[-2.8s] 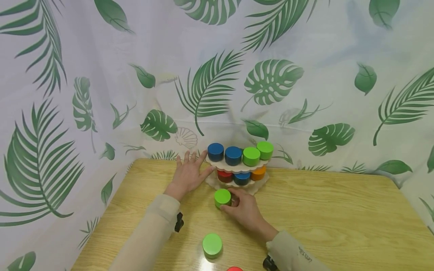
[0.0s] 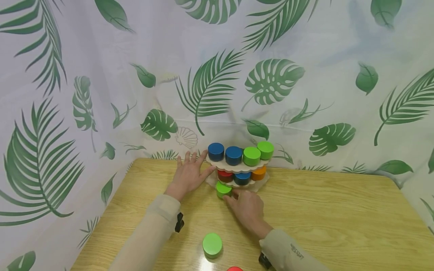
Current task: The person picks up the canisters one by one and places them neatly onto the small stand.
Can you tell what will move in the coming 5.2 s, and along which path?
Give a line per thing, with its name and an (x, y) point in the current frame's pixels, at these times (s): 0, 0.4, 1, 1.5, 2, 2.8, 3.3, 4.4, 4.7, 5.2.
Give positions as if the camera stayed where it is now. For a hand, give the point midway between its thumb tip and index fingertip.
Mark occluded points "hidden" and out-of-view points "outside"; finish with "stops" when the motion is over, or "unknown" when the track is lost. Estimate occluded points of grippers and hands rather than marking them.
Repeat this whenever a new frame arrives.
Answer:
green round canister: (212, 246) (212, 246) (212, 246) (212, 246) (212, 246) (212, 246) (212, 246) (214, 241) (218, 235) (224, 224)
right hand: (234, 194) (234, 192) (235, 194) (230, 206) (229, 220) (224, 232) (221, 233) (221, 231) (224, 226) (230, 216)

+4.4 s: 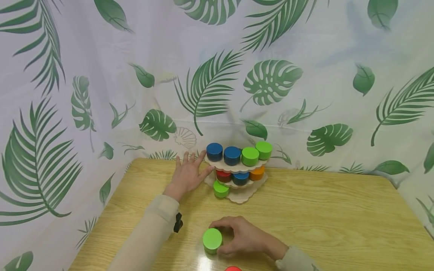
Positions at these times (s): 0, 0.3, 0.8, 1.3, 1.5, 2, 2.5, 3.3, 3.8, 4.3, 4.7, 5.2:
green round canister: (212, 241) (216, 235) (223, 224) (228, 219) (229, 215) (234, 209) (237, 203) (238, 200) (238, 198) (239, 196) stops
right hand: (219, 230) (222, 226) (229, 216) (234, 210) (236, 207) (239, 202) (242, 196) (243, 194) (243, 193) (246, 191) stops

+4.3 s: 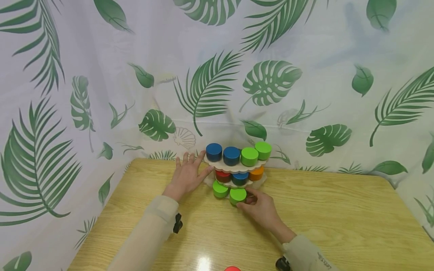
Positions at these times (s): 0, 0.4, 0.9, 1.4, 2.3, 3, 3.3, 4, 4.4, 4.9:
right hand: (245, 191) (246, 190) (245, 189) (245, 189) (246, 188) (246, 199) (242, 221) (241, 253) (239, 257) (239, 261)

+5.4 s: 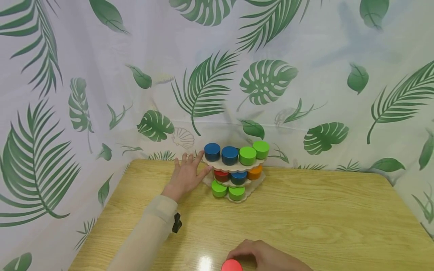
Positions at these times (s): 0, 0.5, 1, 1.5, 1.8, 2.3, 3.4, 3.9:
red round canister: (232, 266) (234, 262) (240, 247) (246, 231) (249, 220) (255, 204) (257, 193) (256, 190)
right hand: (237, 257) (239, 250) (245, 236) (250, 220) (254, 211) (259, 197) (261, 187) (260, 184)

